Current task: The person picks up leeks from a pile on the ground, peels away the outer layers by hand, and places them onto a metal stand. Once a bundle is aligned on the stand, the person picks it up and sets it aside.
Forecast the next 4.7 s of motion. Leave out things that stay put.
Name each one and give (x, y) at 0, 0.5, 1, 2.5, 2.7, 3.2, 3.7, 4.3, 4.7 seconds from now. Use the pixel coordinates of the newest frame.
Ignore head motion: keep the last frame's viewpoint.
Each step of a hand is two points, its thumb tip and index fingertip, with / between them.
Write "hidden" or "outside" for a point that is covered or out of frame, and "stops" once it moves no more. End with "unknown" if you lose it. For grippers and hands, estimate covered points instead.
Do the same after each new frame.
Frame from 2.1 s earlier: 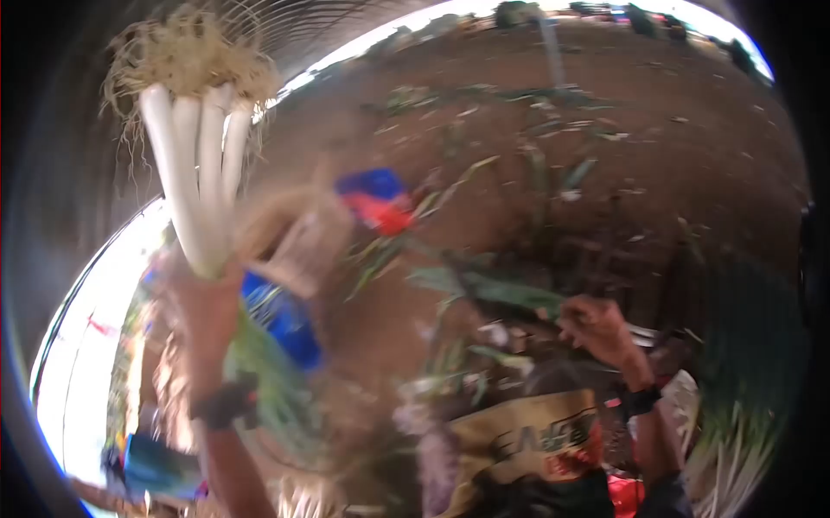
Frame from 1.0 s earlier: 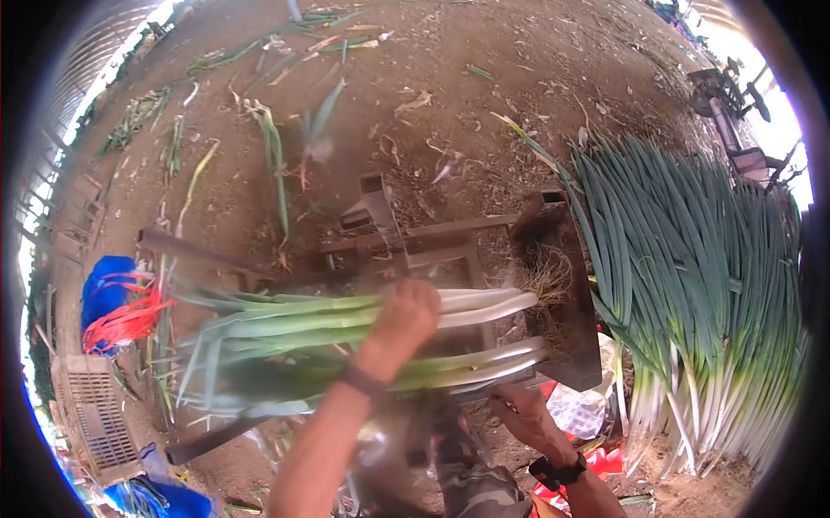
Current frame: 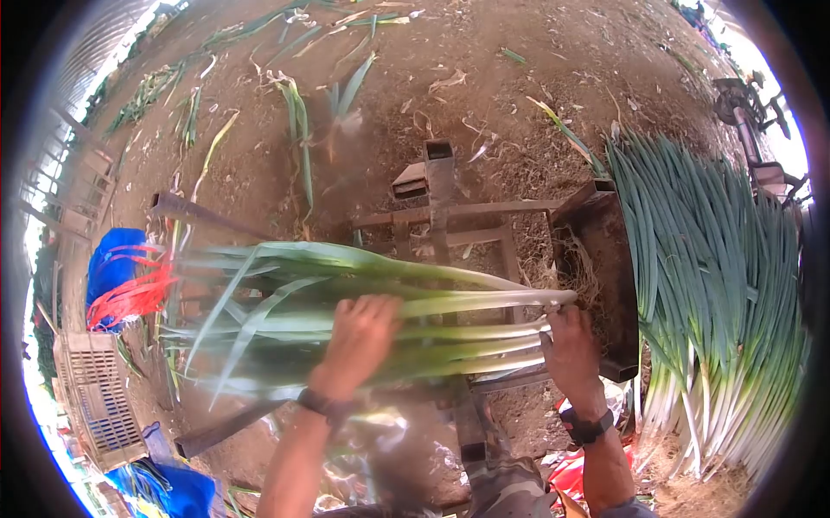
bunch of peeled leeks: (370, 311) (394, 313) (380, 318) (387, 327) (388, 328) (384, 334) (369, 336) (374, 331) (380, 330)
left hand: (395, 326)/(397, 301) (405, 336)/(405, 317) (407, 330)/(405, 314) (409, 335)/(405, 328) (409, 334)/(406, 326) (410, 335)/(406, 323) (407, 331)/(404, 316) (407, 327)/(402, 310) (404, 323)/(400, 305)
right hand: (549, 337)/(552, 318) (553, 329)/(558, 307) (550, 312)/(549, 308) (523, 270)/(525, 263) (494, 286)/(501, 281) (531, 272)/(516, 254) (546, 275)/(536, 270) (549, 279)/(537, 271) (549, 287)/(540, 284)

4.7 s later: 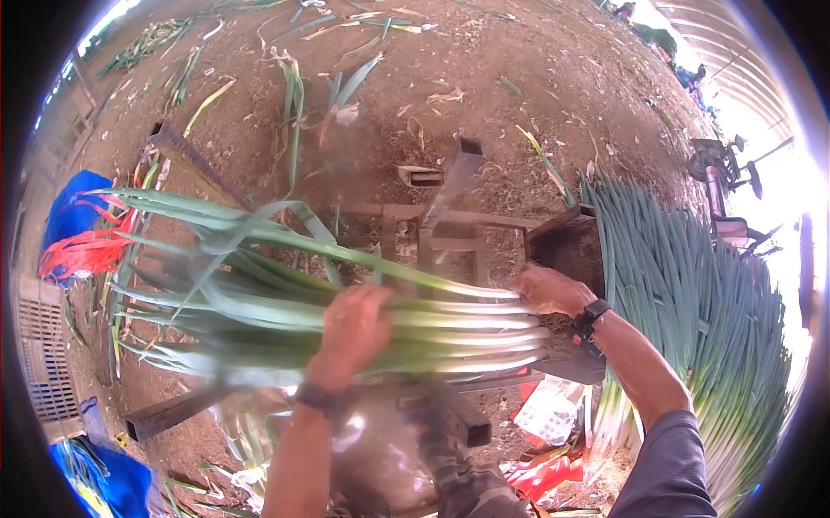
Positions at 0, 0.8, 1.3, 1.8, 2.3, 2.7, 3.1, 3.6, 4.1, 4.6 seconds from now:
bunch of peeled leeks: (363, 317) (335, 318) (345, 313) (351, 319) (360, 317) (351, 320) hidden hidden hidden hidden
single peeled leek: (370, 262) (342, 273) (365, 273) (371, 298) (379, 295) (384, 299) hidden hidden hidden hidden
left hand: (388, 313)/(386, 294) (268, 275)/(258, 264) (358, 248)/(354, 237) (364, 304)/(357, 295) (364, 288)/(355, 282) (374, 285)/(368, 266) (212, 435)/(202, 396) outside outside outside
right hand: (524, 297)/(515, 293) (529, 314)/(526, 310) (528, 313)/(523, 310) (525, 316)/(521, 308) (528, 298)/(522, 292) (536, 258)/(535, 251) (488, 405)/(493, 402) outside outside outside

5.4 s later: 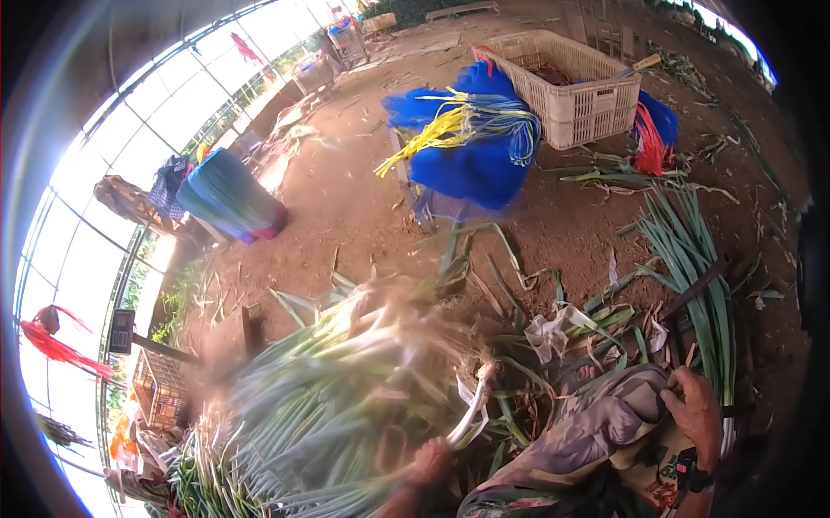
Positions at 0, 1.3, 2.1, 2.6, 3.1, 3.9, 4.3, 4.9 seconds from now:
bunch of leeks with roots: (447, 443) (429, 450) (462, 465) (393, 459) (381, 376) (406, 399) (420, 399) (486, 371)
peeled leek skin: hidden hidden hidden (546, 382) (567, 377) (583, 380) (593, 376) (623, 350)
left hand: (453, 453)/(440, 446) (430, 451)/(433, 441) (467, 477)/(468, 453) (406, 467)/(395, 459) (384, 383)/(382, 363) (412, 402)/(411, 395) (422, 410)/(416, 406) (471, 395)/(454, 389)
right hand: (667, 398)/(676, 385) (636, 390)/(647, 377) (504, 426)/(505, 415) (579, 354)/(570, 362) (586, 377)/(572, 374) (601, 375)/(589, 372) (609, 377)/(597, 367) (635, 359)/(631, 335)

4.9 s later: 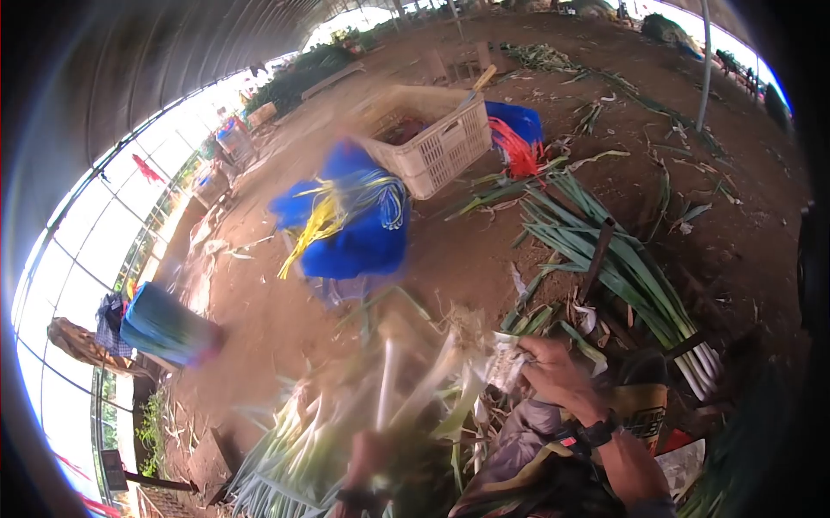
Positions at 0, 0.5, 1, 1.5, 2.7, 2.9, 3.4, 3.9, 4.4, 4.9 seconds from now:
bunch of leeks with roots: (396, 421) (421, 432) (427, 437) (432, 442) (421, 430) (414, 430) (377, 423) (416, 427) (376, 411) (437, 391)
left hand: (403, 443)/(390, 443) (416, 461)/(406, 452) (421, 466)/(408, 458) (426, 476)/(411, 466) (408, 455)/(397, 446) (401, 460)/(391, 452) (380, 457)/(372, 448) (411, 460)/(403, 449) (382, 452)/(376, 442) (440, 423)/(443, 414)
right hand: (521, 365)/(509, 347) (513, 345)/(511, 332) (523, 334)/(521, 327) (525, 321)/(526, 314) (508, 297)/(499, 291) (527, 273)/(522, 266) (483, 375)/(469, 363) (511, 301)/(503, 285) (537, 328)/(522, 307) (486, 349)/(484, 327)

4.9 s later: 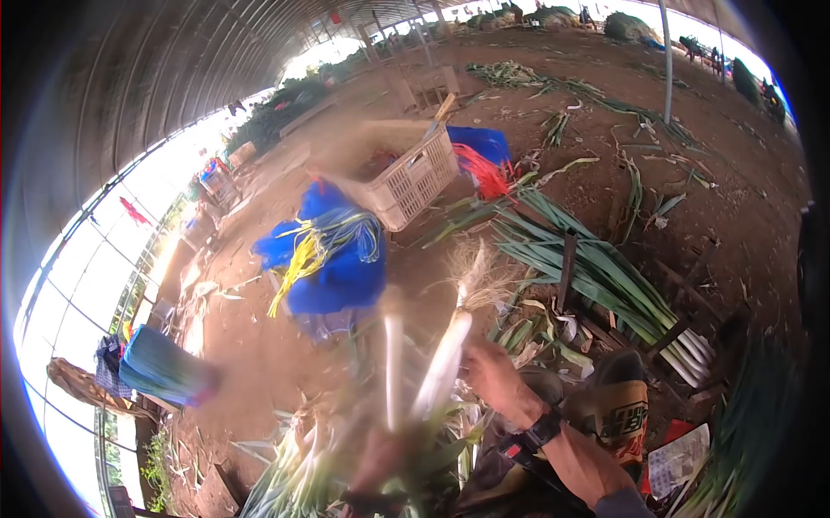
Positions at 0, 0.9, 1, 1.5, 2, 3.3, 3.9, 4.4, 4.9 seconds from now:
bunch of leeks with roots: (415, 408) (445, 394) (445, 396) (441, 399) (430, 405) (458, 377) (477, 391) (473, 370) (496, 359)
left hand: (419, 436)/(422, 429) (438, 427)/(440, 419) (442, 425)/(442, 421) (433, 431)/(434, 421) (408, 447)/(405, 437) (456, 399)/(444, 391) (311, 411)/(295, 398) (437, 352)/(425, 340) (479, 354)/(478, 331)
right hand: (459, 366)/(454, 346) (461, 370)/(467, 369) (464, 368)/(467, 368) (465, 374)/(463, 376) (493, 345)/(495, 346) (475, 347)/(472, 343) (513, 323)/(503, 321) (508, 322)/(500, 323) (521, 320)/(509, 321)

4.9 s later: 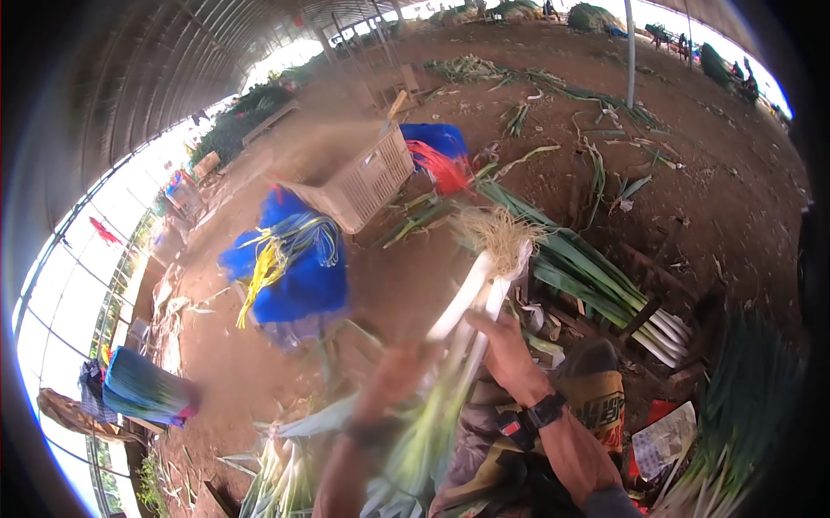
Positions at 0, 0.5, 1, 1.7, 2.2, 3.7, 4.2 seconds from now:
bunch of leeks with roots: (451, 356) (451, 360) (455, 371) (453, 376) (452, 377) (450, 385) (430, 375)
left hand: (435, 352)/(433, 329) (442, 350)/(436, 348) (452, 401)/(447, 397) (410, 433)/(401, 413) (384, 445)/(385, 437) (450, 419)/(430, 402) (430, 413)/(415, 394)

